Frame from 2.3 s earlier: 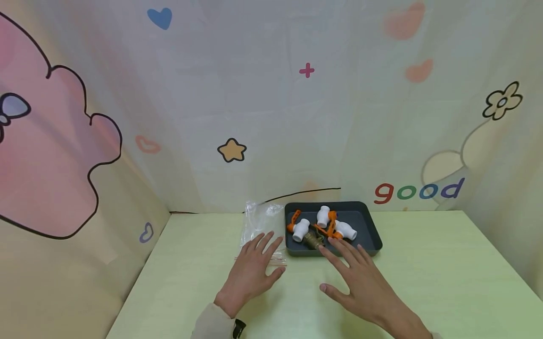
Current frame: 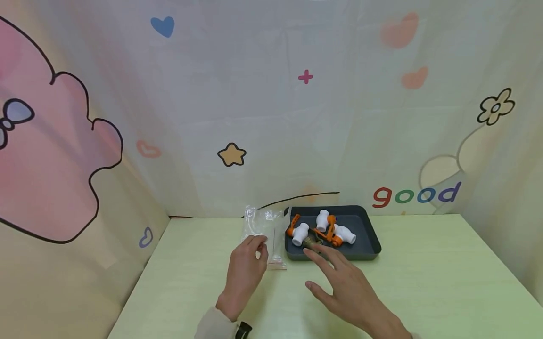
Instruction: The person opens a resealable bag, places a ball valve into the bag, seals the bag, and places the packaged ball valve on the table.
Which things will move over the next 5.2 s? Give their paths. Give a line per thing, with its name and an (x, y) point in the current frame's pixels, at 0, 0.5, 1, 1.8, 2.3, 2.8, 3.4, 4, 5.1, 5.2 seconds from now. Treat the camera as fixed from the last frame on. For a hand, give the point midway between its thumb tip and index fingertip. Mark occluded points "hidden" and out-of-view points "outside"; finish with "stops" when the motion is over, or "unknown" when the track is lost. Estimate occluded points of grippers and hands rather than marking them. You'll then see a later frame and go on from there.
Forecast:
clear resealable plastic bag: (266, 237) (277, 236) (294, 240) (295, 241) (288, 240) (298, 244) (303, 247) (304, 252) (295, 281) (295, 281)
left hand: (268, 239) (275, 238) (286, 242) (296, 245) (302, 249) (299, 254) (282, 256) stops
right hand: (304, 261) (299, 249) (296, 251) (303, 249) (307, 247) (312, 253) (327, 258) (326, 264) (317, 260) (321, 256)

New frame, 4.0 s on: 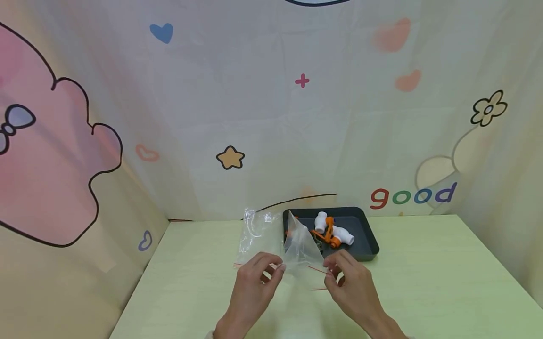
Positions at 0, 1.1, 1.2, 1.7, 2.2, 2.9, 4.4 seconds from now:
clear resealable plastic bag: (302, 252) (294, 281) stops
right hand: (324, 265) (315, 261) (319, 256) (327, 242) (325, 237) (320, 235) (332, 222)

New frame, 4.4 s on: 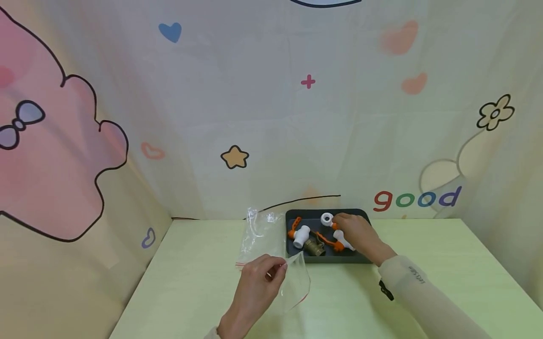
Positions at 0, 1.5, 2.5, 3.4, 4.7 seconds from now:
clear resealable plastic bag: (294, 282) (290, 279) (294, 280) (296, 276) (305, 277)
white ball valve with orange handle: (330, 221) (334, 219) (316, 247) (306, 265) (304, 284)
left hand: (287, 261) (285, 255) (288, 252) (291, 253) (298, 256)
right hand: (335, 223) (338, 217) (329, 257) (314, 268) (301, 268)

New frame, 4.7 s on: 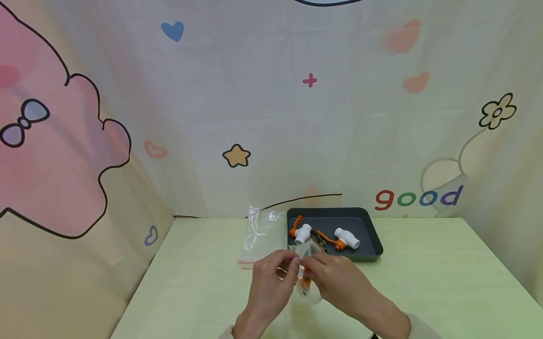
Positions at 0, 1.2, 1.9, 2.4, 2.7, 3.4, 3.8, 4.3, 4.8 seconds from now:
clear resealable plastic bag: (306, 275) (304, 280) (298, 269) (297, 271) (297, 270) (307, 272) (305, 271) (307, 278) (310, 285)
white ball valve with orange handle: (305, 281) (301, 294) (292, 285) (294, 290) (294, 288) (313, 286) (309, 286) (310, 290) (310, 298)
left hand: (300, 254) (295, 248) (284, 241) (288, 242) (287, 242) (280, 242) (286, 243) (304, 248) (309, 252)
right hand: (302, 266) (303, 263) (314, 266) (308, 263) (309, 261) (317, 250) (319, 247) (316, 251) (312, 255)

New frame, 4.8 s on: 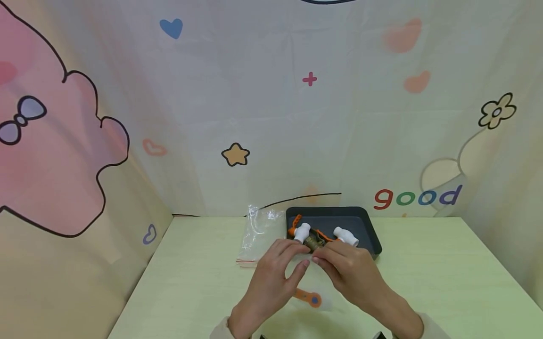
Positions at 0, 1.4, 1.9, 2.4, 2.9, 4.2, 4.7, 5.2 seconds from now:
left hand: (308, 251) (302, 258) (301, 258) (298, 260) (300, 262) (292, 262) stops

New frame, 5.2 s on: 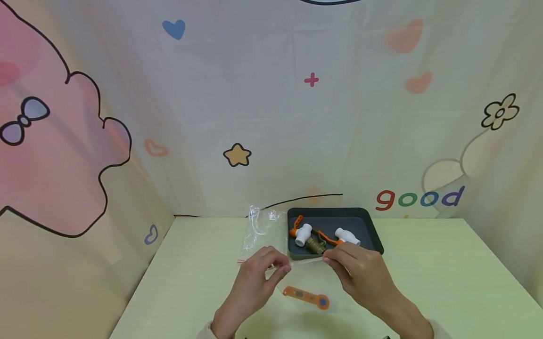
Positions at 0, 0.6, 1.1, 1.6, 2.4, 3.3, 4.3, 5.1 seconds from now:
white ball valve with orange handle: (313, 299) (315, 296) (316, 295) (321, 293) (322, 291) (321, 296) (317, 297) (318, 300)
left hand: (290, 262) (288, 261) (285, 262) (282, 260) (280, 260) (288, 262) (299, 262) (301, 264)
right hand: (323, 256) (325, 253) (327, 252) (331, 250) (335, 250) (333, 252) (328, 256) (328, 257)

